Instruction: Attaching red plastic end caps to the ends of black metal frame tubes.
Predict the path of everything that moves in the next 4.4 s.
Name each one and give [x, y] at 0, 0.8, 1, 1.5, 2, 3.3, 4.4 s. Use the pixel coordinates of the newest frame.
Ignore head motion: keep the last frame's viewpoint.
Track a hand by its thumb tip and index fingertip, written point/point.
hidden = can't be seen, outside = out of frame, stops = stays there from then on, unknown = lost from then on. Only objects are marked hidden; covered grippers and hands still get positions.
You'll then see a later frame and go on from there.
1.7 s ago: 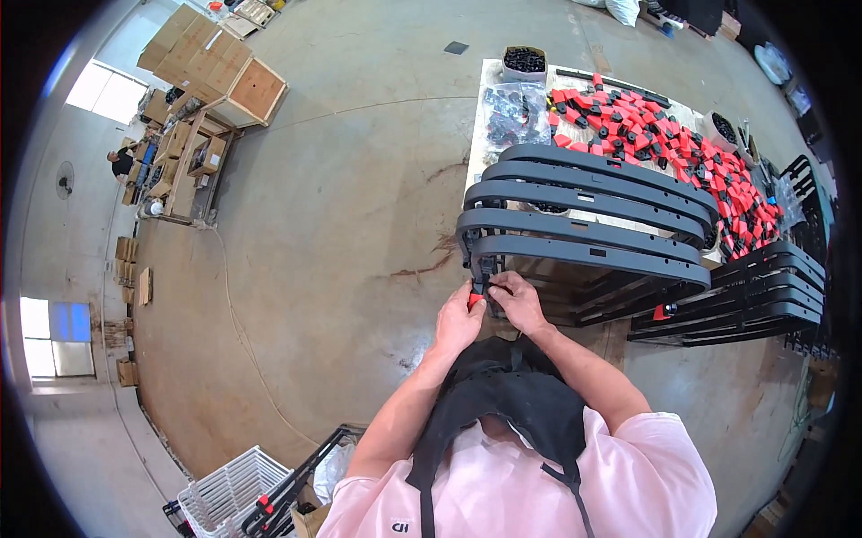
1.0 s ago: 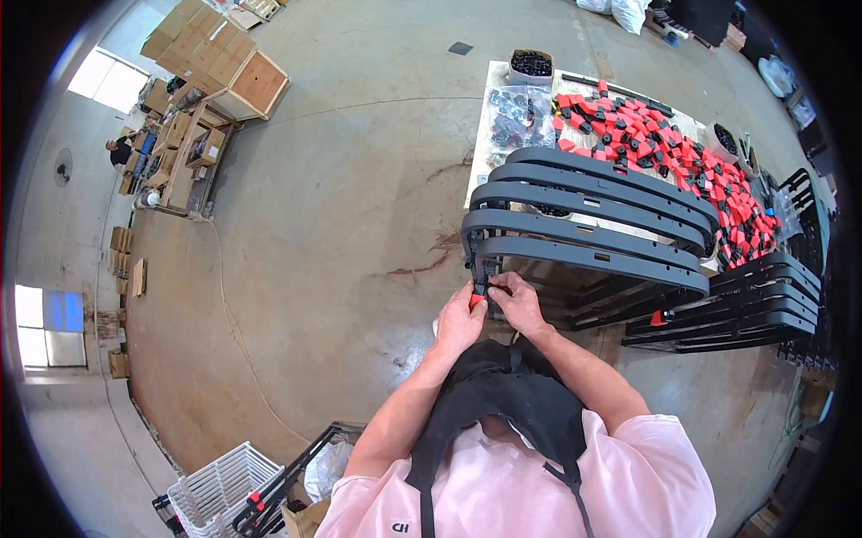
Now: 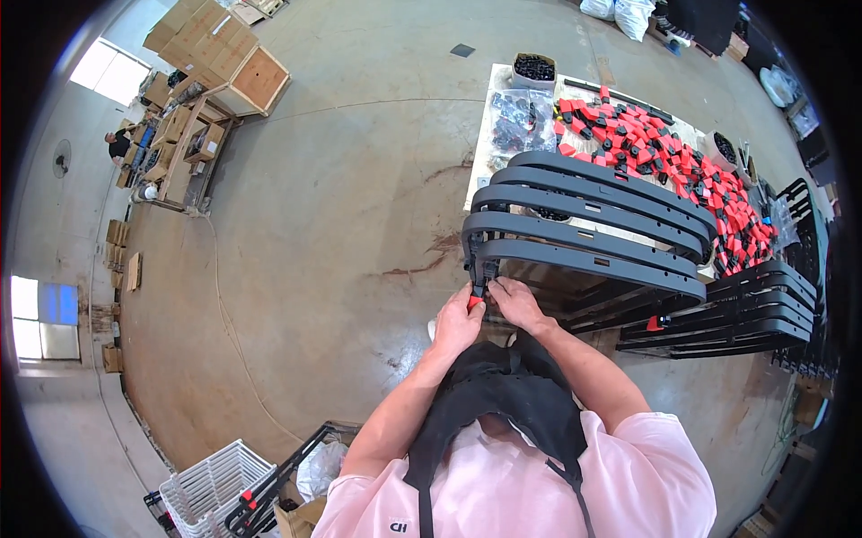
left hand: [479, 305]/[471, 286] [480, 305]/[471, 285] [479, 306]/[470, 284] [479, 305]/[474, 286] [471, 305]/[466, 289] [475, 307]/[461, 287] [424, 295]/[422, 289]
right hand: [491, 285]/[494, 295] [489, 287]/[494, 292] [488, 287]/[491, 296] [489, 289]/[491, 295] [480, 283]/[482, 284] [589, 320]/[580, 313] [536, 120]/[541, 118]

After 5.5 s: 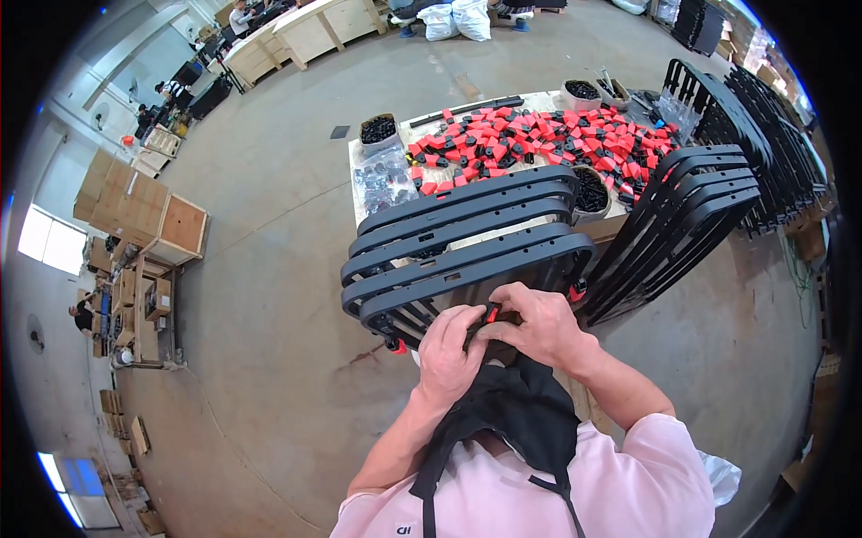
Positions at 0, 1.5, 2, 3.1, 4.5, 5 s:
black metal tube frame: [471, 274] [471, 294] [471, 299] [446, 325] [495, 339] [490, 339]
red and black end cap: [397, 346] [397, 346] [397, 346] [397, 371] hidden hidden
small red and black clip: [492, 315] [465, 292] [464, 297] hidden hidden hidden
left hand: [482, 330]/[477, 307] [455, 292]/[446, 309] [457, 296]/[448, 315] [440, 327]/[431, 344] [461, 343]/[443, 354] [464, 348]/[446, 339]
right hand: [484, 332]/[497, 299] [474, 299]/[473, 286] [475, 305]/[476, 292] [454, 326]/[483, 331] [544, 339]/[552, 315] [563, 339]/[563, 303]

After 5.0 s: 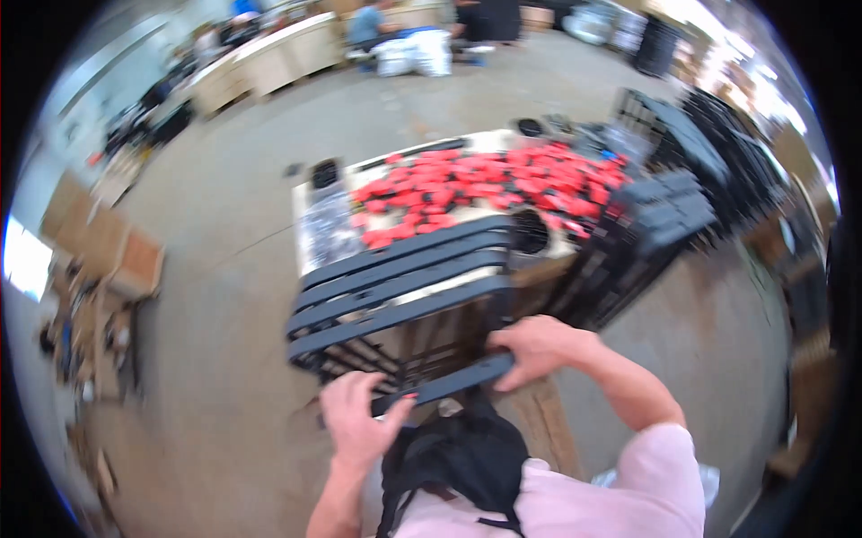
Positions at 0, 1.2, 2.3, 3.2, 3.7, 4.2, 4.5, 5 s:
black metal tube frame: [431, 390] [179, 361] [225, 196] [257, 206] [257, 209] stops
red and black end cap: hidden [177, 357] [237, 193] [266, 195] [269, 196] [277, 195] stops
small red and black clip: hidden [185, 340] [234, 181] [261, 187] stops
left hand: [403, 404]/[384, 396] [206, 386]/[223, 383] [307, 299]/[309, 300] [321, 304]/[331, 309] [314, 302]/[331, 311] [306, 372]/[316, 381] [292, 381]/[297, 382] [330, 359]/[327, 349]
right hand: [504, 388]/[502, 351] [284, 393]/[288, 379] [258, 244]/[261, 242] [293, 249]/[295, 252] [285, 252]/[292, 253] [397, 229]/[412, 216] [462, 273]/[466, 267] [510, 270]/[511, 269]

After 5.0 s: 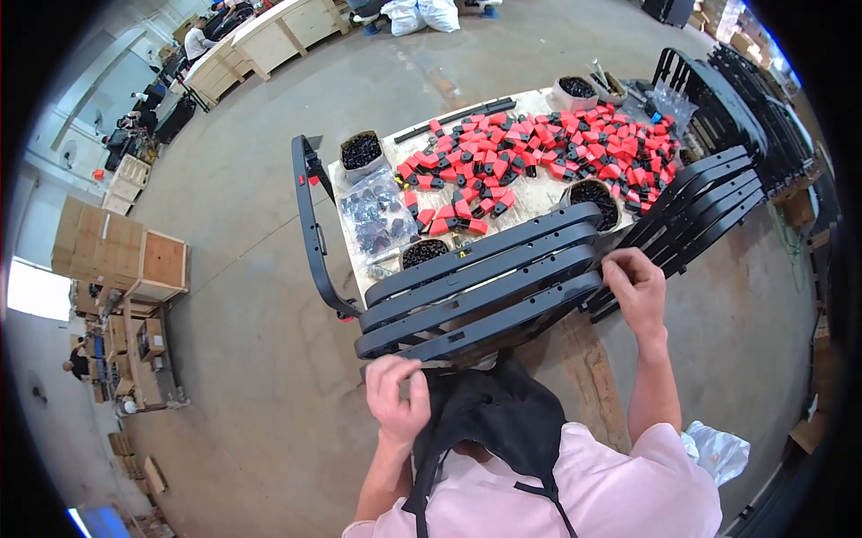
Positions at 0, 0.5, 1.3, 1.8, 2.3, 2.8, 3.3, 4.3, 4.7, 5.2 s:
black metal tube frame: [492, 325] [472, 332] [480, 320] stops
red and black end cap: hidden hidden hidden hidden [469, 208] [435, 196] [473, 408] [578, 332] [571, 323] [569, 324]
left hand: [418, 374]/[416, 366] [459, 357]/[456, 346] [464, 364]/[460, 358] [473, 390]/[469, 385] [469, 419]/[466, 414] [486, 390]/[482, 378] [465, 410]/[476, 398] [584, 332]/[579, 325] [577, 324]/[572, 314] [573, 327]/[568, 313]
right hand: [606, 268]/[604, 266] [566, 353]/[562, 350] [590, 222]/[591, 218] [508, 173]/[509, 170] [460, 212]/[470, 203] [448, 225]/[464, 193] [481, 425]/[490, 403] [613, 305]/[605, 300] [596, 300]/[588, 296] [581, 306]/[574, 303]

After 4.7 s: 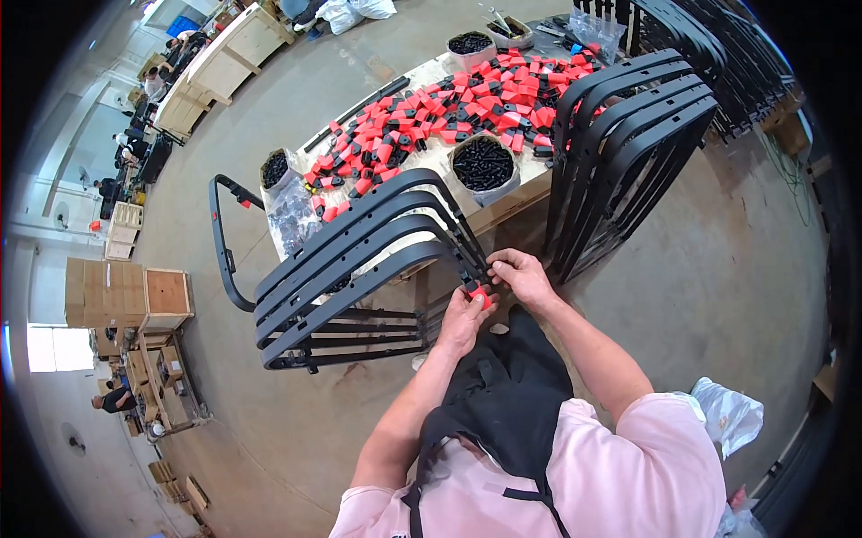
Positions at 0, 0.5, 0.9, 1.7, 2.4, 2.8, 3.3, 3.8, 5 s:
red and black end cap: [477, 293] [474, 294] [475, 295] [475, 291] [478, 292] [481, 283] [486, 278] [493, 271] [496, 273]
left hand: [481, 294]/[479, 284] [478, 297]/[474, 283] [479, 296]/[476, 282] [481, 294]/[479, 282] [482, 291]/[481, 280] [489, 287]/[488, 275] [493, 285]/[489, 275] [497, 279]/[492, 271] [501, 282]/[497, 267]
right hand: [496, 265]/[488, 262] [482, 274]/[475, 272] [483, 275]/[476, 270] [480, 274]/[479, 271] [479, 272]/[480, 268] [487, 271]/[487, 266] [490, 265]/[489, 264] [496, 256]/[500, 256] [486, 277]/[500, 256]

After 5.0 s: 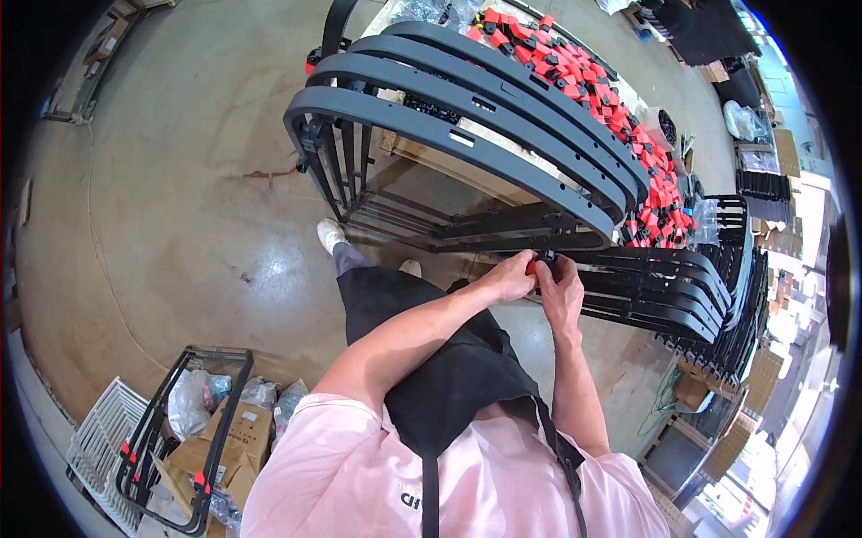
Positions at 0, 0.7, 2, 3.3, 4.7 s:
black metal tube frame: [461, 143] [461, 143] [461, 143] [461, 143] [457, 185]
red and black end cap: [537, 264] [530, 258] [518, 271] [536, 283] [524, 276]
left hand: [538, 276]/[538, 259] [536, 267]/[529, 256] [528, 264]/[526, 268] [544, 290]/[534, 279] [529, 290]/[527, 255]
right hand: [543, 265]/[556, 259] [548, 263]/[547, 258] [540, 250]/[527, 265] [569, 270]/[563, 270] [545, 260]/[537, 269]

